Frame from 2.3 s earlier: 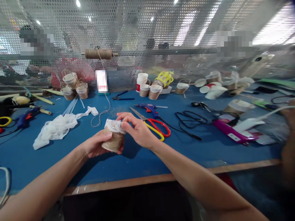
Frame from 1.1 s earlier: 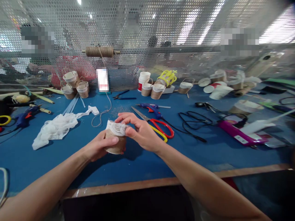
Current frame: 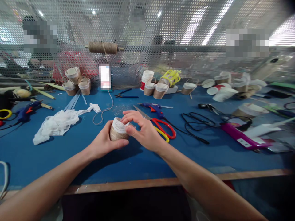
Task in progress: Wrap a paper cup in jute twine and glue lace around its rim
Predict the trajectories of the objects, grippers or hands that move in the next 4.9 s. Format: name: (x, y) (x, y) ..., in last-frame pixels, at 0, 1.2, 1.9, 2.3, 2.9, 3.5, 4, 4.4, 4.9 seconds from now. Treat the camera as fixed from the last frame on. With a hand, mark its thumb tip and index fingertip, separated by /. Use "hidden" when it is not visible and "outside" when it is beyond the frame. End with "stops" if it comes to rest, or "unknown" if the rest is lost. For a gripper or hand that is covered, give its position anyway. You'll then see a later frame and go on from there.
jute-wrapped paper cup with lace rim: (119, 131) (116, 121) (119, 128) (115, 122) (116, 131) (112, 125) stops
blue hot glue gun: (155, 109) (155, 109) (155, 109) (151, 107) (155, 95) (150, 116) (146, 119) stops
left hand: (129, 140)/(121, 126) (117, 133)/(112, 112) (113, 133)/(120, 116) (119, 135)/(116, 110) (118, 146)/(124, 131) (115, 137)/(116, 119) stops
right hand: (122, 127)/(125, 129) (138, 109)/(136, 123) (124, 127)/(128, 134) (149, 102)/(151, 105) (151, 105)/(150, 105) (139, 124)/(143, 128) (138, 124)/(138, 127) stops

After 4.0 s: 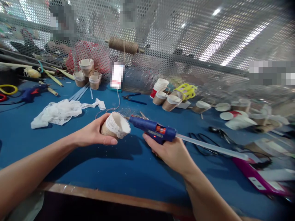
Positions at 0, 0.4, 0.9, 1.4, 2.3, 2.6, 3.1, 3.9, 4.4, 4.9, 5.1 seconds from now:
jute-wrapped paper cup with lace rim: (115, 127) (115, 127) (114, 126) (113, 123) (112, 121) (111, 119) (111, 118) (113, 123) (115, 127) stops
blue hot glue gun: (155, 131) (156, 131) (156, 130) (157, 131) (158, 132) (158, 132) (158, 132) (164, 124) (155, 123) stops
left hand: (118, 142)/(121, 121) (118, 142)/(120, 120) (118, 141)/(120, 120) (116, 138)/(117, 116) (115, 135)/(114, 113) (115, 134)/(113, 112) (116, 132)/(112, 110) (113, 135)/(120, 116) (109, 142)/(123, 122) (110, 144)/(122, 123) (112, 142)/(122, 122)
right hand: (144, 134)/(143, 137) (146, 133)/(144, 138) (145, 134)/(144, 138) (147, 134)/(146, 138) (148, 135)/(148, 138) (148, 135)/(148, 138) (147, 135)/(147, 139) (153, 130)/(147, 135) (149, 130)/(144, 137) (147, 131)/(144, 140) (146, 131)/(143, 138)

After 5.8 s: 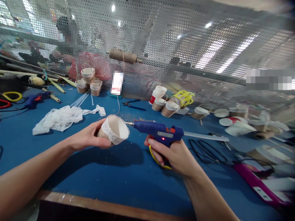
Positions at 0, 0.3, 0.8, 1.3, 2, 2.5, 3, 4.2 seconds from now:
blue hot glue gun: (160, 132) (158, 130) (157, 132) (153, 136) (154, 131) (154, 136) (155, 135) (149, 130)
left hand: (112, 144)/(119, 123) (107, 148)/(121, 130) (107, 146)/(119, 129) (112, 144)/(119, 124) (114, 147)/(121, 121) (116, 141)/(117, 123) (115, 144)/(118, 124) (119, 143)/(116, 120)
right hand: (146, 139)/(146, 145) (148, 137)/(146, 144) (145, 139)/(144, 145) (142, 143)/(149, 153) (146, 137)/(142, 146) (141, 140)/(149, 154) (143, 140)/(149, 152) (143, 135)/(140, 145)

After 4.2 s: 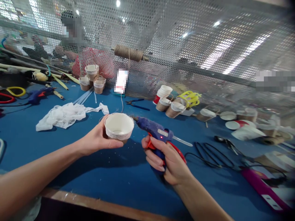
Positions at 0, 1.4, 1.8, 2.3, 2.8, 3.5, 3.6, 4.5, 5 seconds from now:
jute-wrapped paper cup with lace rim: (119, 129) (118, 127) (119, 127) (119, 127) (118, 126) (119, 135) (118, 135) (118, 131) (118, 129)
blue hot glue gun: (156, 131) (162, 138) (163, 139) (164, 139) (161, 140) (164, 138) (164, 138) (170, 135) (157, 132)
left hand: (124, 144)/(120, 119) (124, 142)/(120, 119) (123, 143)/(122, 115) (123, 143)/(123, 115) (122, 141)/(120, 120) (119, 150)/(122, 129) (119, 150)/(123, 129) (119, 146)/(121, 121) (123, 146)/(122, 119)
right hand: (149, 137)/(145, 147) (146, 139)/(144, 147) (146, 140)/(145, 149) (147, 140)/(144, 147) (145, 143)/(147, 152) (151, 143)/(155, 152) (150, 144)/(157, 155) (156, 141)/(159, 151) (150, 137)/(145, 147)

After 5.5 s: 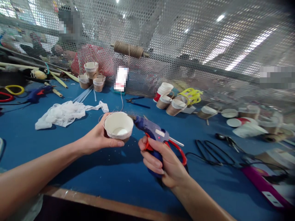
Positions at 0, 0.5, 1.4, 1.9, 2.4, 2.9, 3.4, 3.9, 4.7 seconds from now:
jute-wrapped paper cup with lace rim: (118, 128) (117, 123) (119, 126) (117, 133) (116, 133) (117, 133) (118, 127) (115, 122) (117, 126)
blue hot glue gun: (153, 131) (160, 133) (162, 132) (166, 137) (165, 138) (163, 140) (178, 132) (169, 133) (155, 130)
left hand: (124, 144)/(120, 116) (122, 136)/(116, 114) (122, 142)/(118, 119) (119, 145)/(121, 129) (117, 147)/(120, 130) (116, 147)/(120, 128) (119, 144)/(122, 118) (122, 138)/(115, 115) (126, 144)/(119, 118)
right hand: (146, 137)/(143, 147) (145, 136)/(144, 145) (148, 136)/(147, 144) (152, 143)/(162, 154) (152, 145)/(165, 158) (152, 147)/(164, 159) (158, 139)/(160, 146) (153, 137)/(153, 145) (146, 136)/(145, 146)

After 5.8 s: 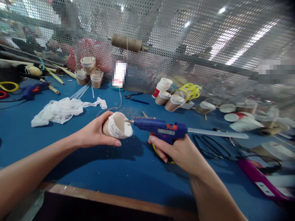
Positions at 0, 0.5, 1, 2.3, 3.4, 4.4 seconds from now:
jute-wrapped paper cup with lace rim: (117, 126) (117, 130) (116, 130) (113, 134) (116, 128) (116, 124)
blue hot glue gun: (162, 130) (163, 135) (163, 135) (161, 132) (170, 123) (156, 126)
left hand: (121, 144)/(119, 121) (120, 143)/(124, 127) (120, 142)/(124, 127) (114, 142)/(123, 134) (115, 148)/(121, 119) (117, 147)/(121, 116)
right hand: (148, 136)/(159, 150) (149, 138)/(151, 144) (150, 139)/(155, 150) (149, 142)/(154, 149) (159, 130)/(157, 141) (149, 134)/(149, 146)

